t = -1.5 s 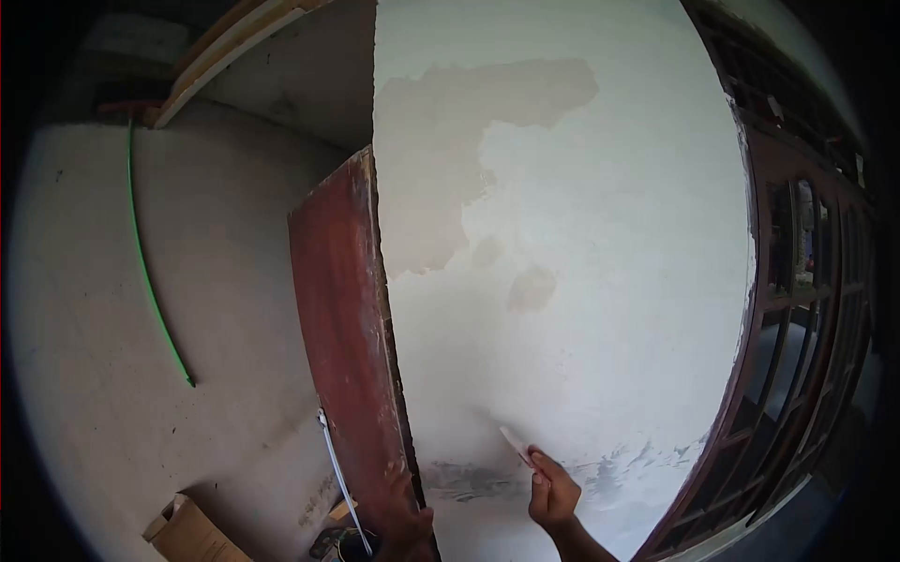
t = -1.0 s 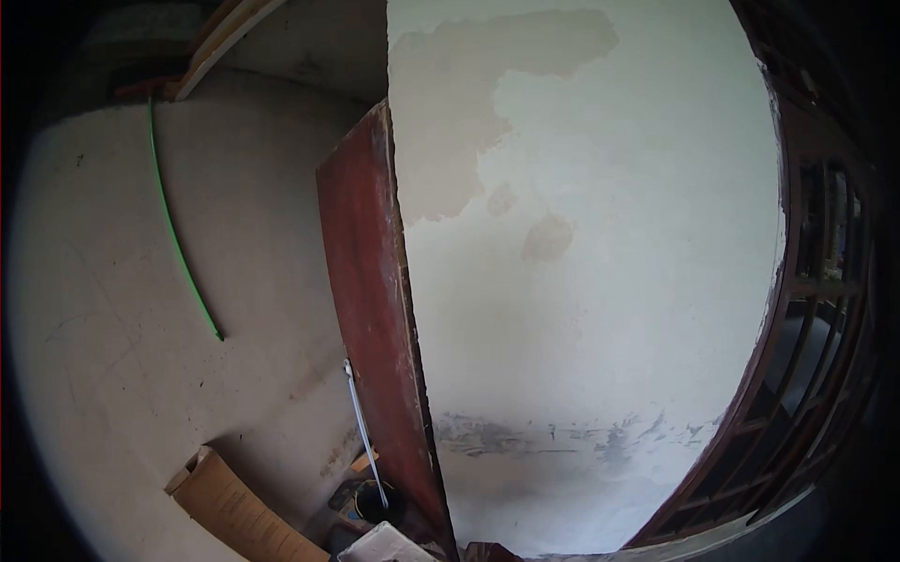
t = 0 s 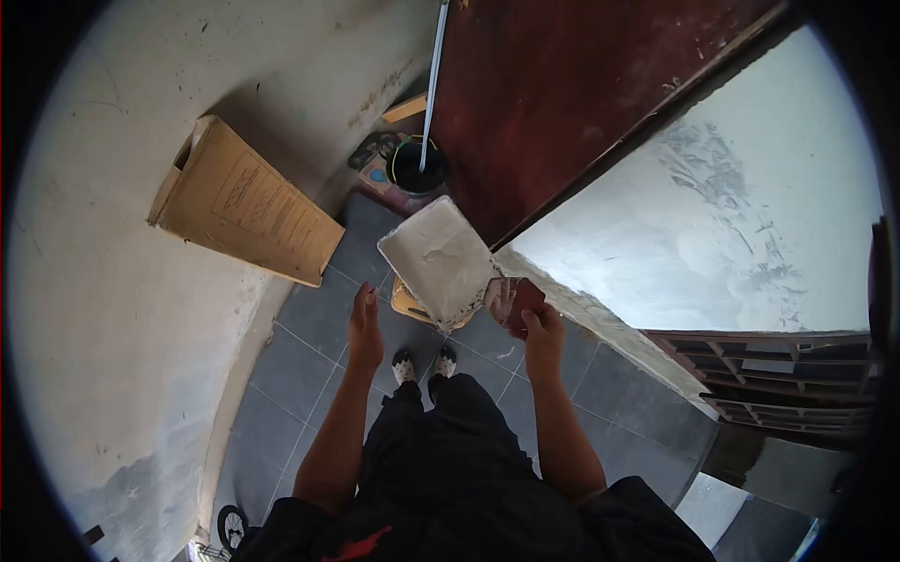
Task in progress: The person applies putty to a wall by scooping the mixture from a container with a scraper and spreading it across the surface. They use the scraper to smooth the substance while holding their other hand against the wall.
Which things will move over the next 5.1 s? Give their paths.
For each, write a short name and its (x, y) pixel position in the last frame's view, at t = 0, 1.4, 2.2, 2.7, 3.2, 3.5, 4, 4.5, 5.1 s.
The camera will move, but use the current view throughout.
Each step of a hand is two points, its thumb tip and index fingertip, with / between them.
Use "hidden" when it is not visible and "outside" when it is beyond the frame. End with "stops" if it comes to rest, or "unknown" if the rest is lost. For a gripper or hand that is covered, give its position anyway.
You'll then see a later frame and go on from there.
red putty scraper: (515, 303) (434, 297) (437, 294) (437, 293) (445, 293) (457, 292) (439, 299) (448, 292) (425, 312)
left hand: (366, 295)/(367, 284) (396, 299)/(419, 308) (396, 298)/(419, 308) (397, 299)/(419, 309) (397, 300)/(419, 309) (396, 301)/(418, 309) (396, 299)/(418, 309) (395, 300)/(418, 308) (384, 296)/(412, 305)
right hand: (526, 311)/(524, 302) (442, 294)/(443, 291) (447, 294)/(448, 289) (449, 292)/(449, 288) (451, 296)/(453, 292) (460, 298)/(463, 295) (446, 303)/(448, 300) (450, 298)/(452, 294) (426, 326)/(427, 321)

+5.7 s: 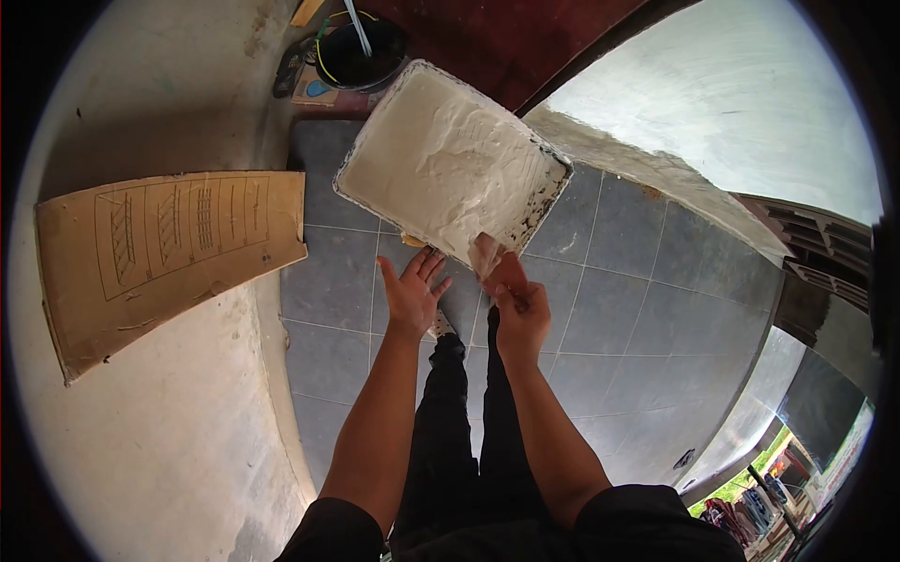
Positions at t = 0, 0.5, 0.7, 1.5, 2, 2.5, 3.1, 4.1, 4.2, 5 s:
red putty scraper: (498, 267) (466, 278) (480, 322) (474, 241) (462, 221) (535, 228) (713, 205) hidden hidden hidden
left hand: (375, 254)/(430, 246) (370, 254)/(430, 245) (370, 253)/(430, 245) (386, 259)/(436, 254) (387, 256)/(435, 252) (347, 307)/(398, 290) (408, 269)/(479, 203) unknown
right hand: (499, 290)/(505, 285) (469, 293)/(469, 291) (486, 331)/(487, 328) (490, 242)/(488, 230) (470, 205)/(469, 202) (551, 240)/(539, 210) (762, 190)/(725, 154) unknown

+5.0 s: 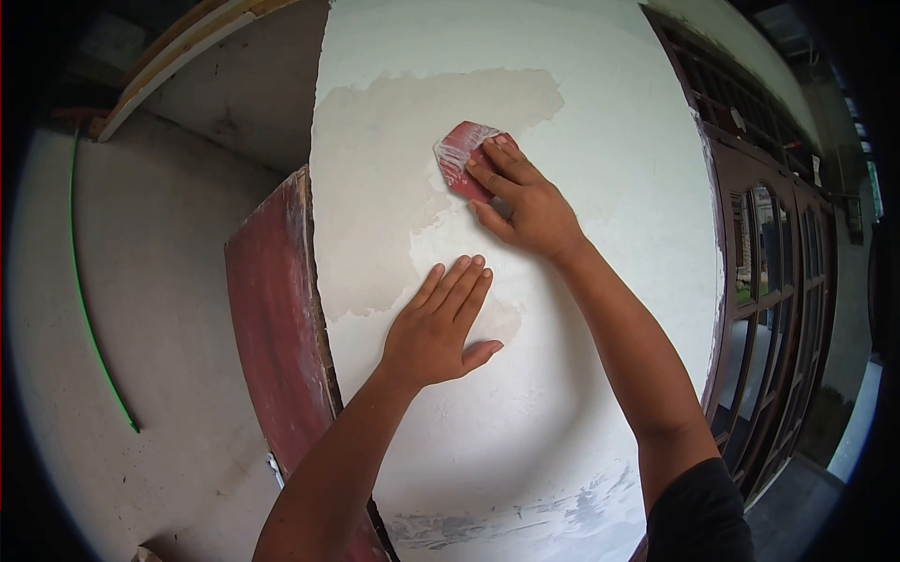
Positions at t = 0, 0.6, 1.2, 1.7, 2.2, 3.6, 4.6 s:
red putty scraper: (470, 160) (475, 159) (476, 145) (475, 157) (489, 165) (485, 170) (500, 167)
right hand: (479, 201)/(471, 162) (482, 203)/(478, 164) (485, 187)/(479, 150) (488, 198)/(480, 162) (497, 206)/(489, 170) (499, 210)/(491, 172) (511, 207)/(503, 171)

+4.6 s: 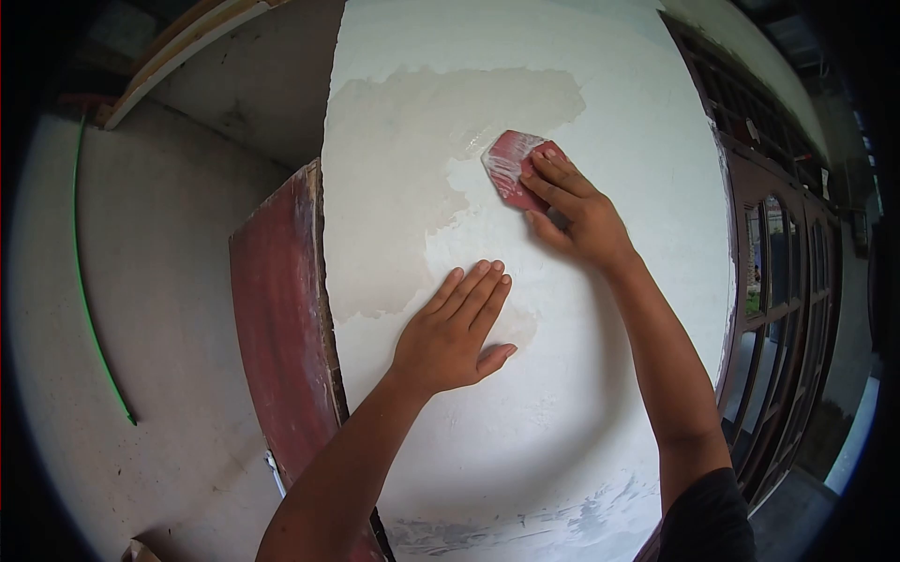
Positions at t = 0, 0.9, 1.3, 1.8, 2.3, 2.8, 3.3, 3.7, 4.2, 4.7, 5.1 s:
red putty scraper: (520, 169) (478, 157) (470, 149) (495, 144) (495, 140) (493, 134) (504, 145) (511, 150) (522, 167) (504, 165) (484, 150)
right hand: (531, 210)/(524, 173) (496, 199)/(487, 162) (489, 193)/(477, 154) (510, 188)/(505, 153) (505, 184)/(500, 146) (504, 178)/(498, 140) (512, 187)/(509, 150) (517, 193)/(516, 155) (530, 210)/(526, 174) (514, 211)/(508, 174) (496, 193)/(489, 156)

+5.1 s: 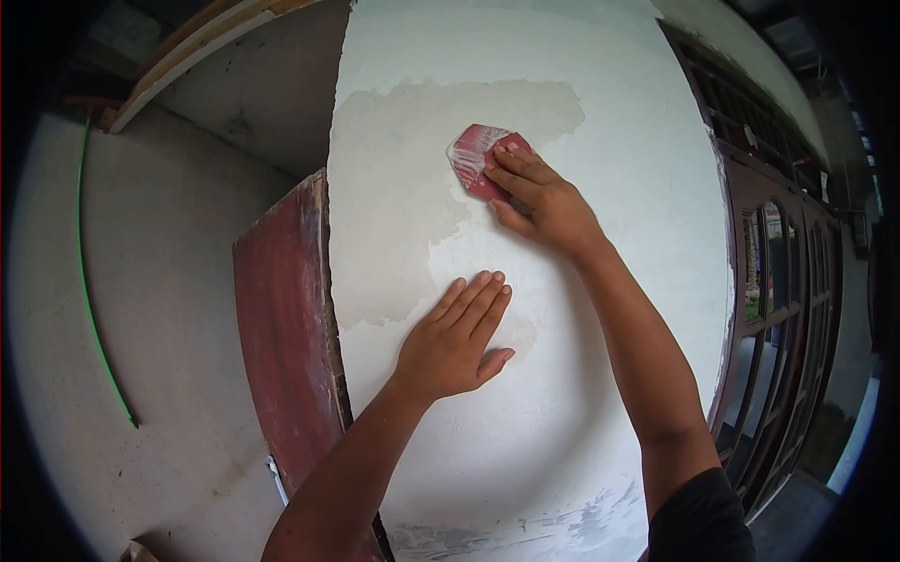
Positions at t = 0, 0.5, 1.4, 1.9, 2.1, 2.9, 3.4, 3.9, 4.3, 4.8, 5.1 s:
red putty scraper: (485, 162) (500, 160) (503, 154) (520, 164) (500, 159) (522, 166) (515, 148) (487, 161) (528, 180) (506, 181) (503, 154)
right hand: (497, 204)/(490, 168) (512, 201)/(510, 162) (511, 199)/(508, 161) (525, 210)/(522, 173) (511, 197)/(509, 159) (529, 210)/(528, 174) (519, 192)/(520, 158) (496, 205)/(491, 170) (534, 228)/(533, 192) (516, 226)/(513, 191) (512, 198)/(513, 163)

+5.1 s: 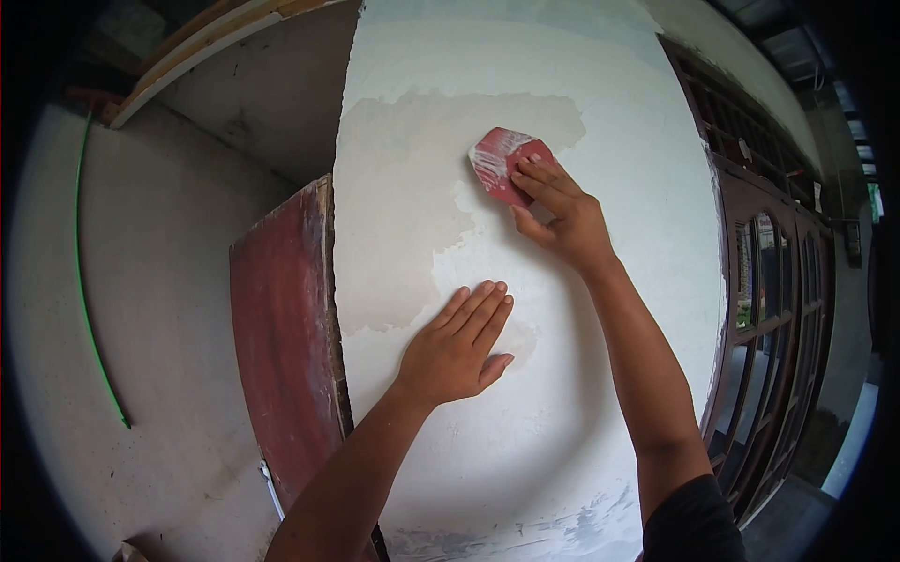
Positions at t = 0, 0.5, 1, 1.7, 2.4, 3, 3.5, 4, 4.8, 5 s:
red putty scraper: (508, 166) (565, 244) outside outside outside outside outside stops
left hand: (505, 355)/(508, 299) (502, 375)/(505, 318) outside unknown
right hand: (515, 209)/(516, 175) (556, 295)/(567, 261) outside outside outside outside outside outside outside outside

